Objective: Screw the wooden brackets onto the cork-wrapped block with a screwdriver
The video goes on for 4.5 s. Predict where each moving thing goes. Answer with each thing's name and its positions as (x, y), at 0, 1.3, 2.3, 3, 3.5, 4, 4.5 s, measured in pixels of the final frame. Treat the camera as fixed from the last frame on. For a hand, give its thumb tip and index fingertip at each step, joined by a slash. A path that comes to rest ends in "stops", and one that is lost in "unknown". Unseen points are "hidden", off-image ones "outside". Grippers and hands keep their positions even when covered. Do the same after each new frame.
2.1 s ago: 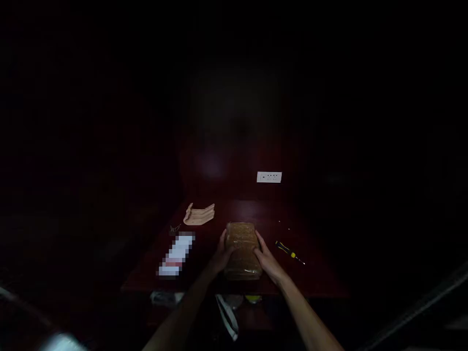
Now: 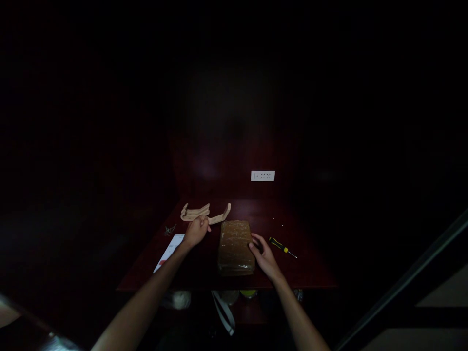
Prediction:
curved wooden bracket: (217, 218) (244, 225) (244, 234) (243, 233) (243, 231) (240, 243) (239, 244)
left hand: (207, 219)/(210, 226) (233, 243)/(222, 228) (230, 247)/(222, 226) (243, 246)/(233, 224) (230, 231)/(224, 213) (221, 241)/(222, 231) (219, 244)/(220, 234)

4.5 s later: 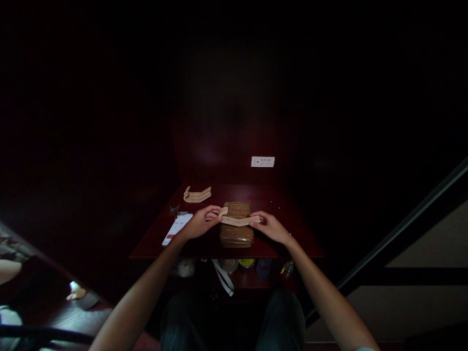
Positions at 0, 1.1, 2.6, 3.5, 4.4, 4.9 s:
left hand: (222, 220)/(223, 212) (228, 224)/(227, 217) (225, 223)/(228, 219) (224, 227)/(227, 223) (225, 224)/(226, 217) (225, 225)/(227, 218)

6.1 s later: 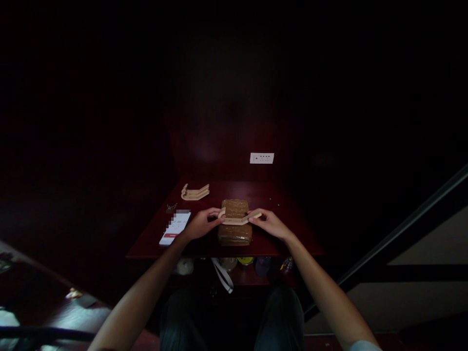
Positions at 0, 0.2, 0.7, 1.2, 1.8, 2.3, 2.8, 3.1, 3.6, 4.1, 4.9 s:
curved wooden bracket: (239, 220) (239, 224) (239, 227) (239, 227) (240, 224) (242, 231) (240, 224) stops
left hand: (224, 220)/(226, 213) (224, 223)/(226, 217) (223, 227)/(225, 220) (224, 227)/(224, 220) (220, 235)/(222, 226) (217, 244)/(221, 232) (221, 234)/(222, 226) (222, 230)/(222, 223) (223, 227)/(224, 220) (224, 227)/(225, 219) (177, 197)/(178, 195)
right hand: (251, 221)/(247, 215) (251, 224)/(248, 219) (251, 229)/(248, 223) (251, 229)/(248, 223) (252, 230)/(250, 224) (256, 242)/(253, 230) (252, 231)/(250, 225) (252, 229)/(250, 224) (250, 226)/(249, 222) (250, 227)/(248, 222) (263, 231)/(261, 218)

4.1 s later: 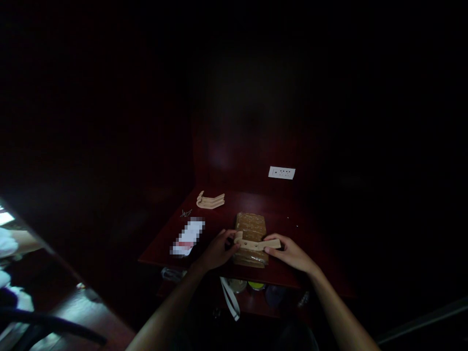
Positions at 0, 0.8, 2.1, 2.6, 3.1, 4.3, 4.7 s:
curved wooden bracket: (256, 246) (257, 245) (257, 245) (257, 245) (250, 243) (243, 247) (242, 246)
small dark screw: hidden hidden (251, 215) (260, 227) (252, 234) (244, 234) hidden
left hand: (239, 244)/(240, 235) (193, 204)/(194, 202) (249, 218)/(248, 215) (256, 231)/(256, 222) (244, 247)/(246, 230) (242, 250)/(243, 240) (241, 248)/(243, 239)
right hand: (268, 250)/(265, 242) (282, 256)/(279, 240) (290, 231)/(286, 225) (265, 232)/(261, 228) (257, 234)/(252, 234) (247, 236)/(245, 239) (247, 238)/(246, 242)

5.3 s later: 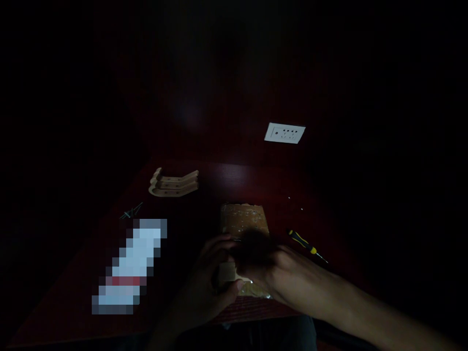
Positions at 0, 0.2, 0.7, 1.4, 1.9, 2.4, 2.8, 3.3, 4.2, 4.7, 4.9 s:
curved wooden bracket: (233, 272) (232, 271) (232, 270) (229, 267) (232, 267) (231, 267) (232, 267) (231, 263) (243, 271) (261, 267) (261, 268)
yellow and black screwdriver: (308, 247) (308, 247) (308, 247) (308, 247) (308, 247) (308, 247) (308, 247) (308, 247) (308, 247) (307, 243) (302, 237)
right hand: (252, 280)/(240, 288) (249, 281)/(244, 295) (248, 291)/(246, 296) (251, 295)/(239, 289) (254, 299)/(241, 279) unknown

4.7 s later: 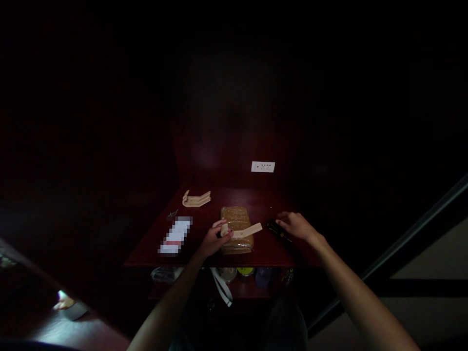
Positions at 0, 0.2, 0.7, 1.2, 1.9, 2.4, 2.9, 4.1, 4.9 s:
yellow and black screwdriver: (279, 231) (279, 232) (273, 210) (235, 216) (235, 216) (235, 217) (234, 219) stops
right hand: (277, 222)/(275, 219) (282, 237)/(282, 231) (271, 210)/(270, 210) (235, 219)/(235, 216) (235, 219)/(234, 217) (234, 220)/(236, 220) (235, 222)/(232, 216) (232, 223)/(231, 220) (232, 222)/(231, 220)

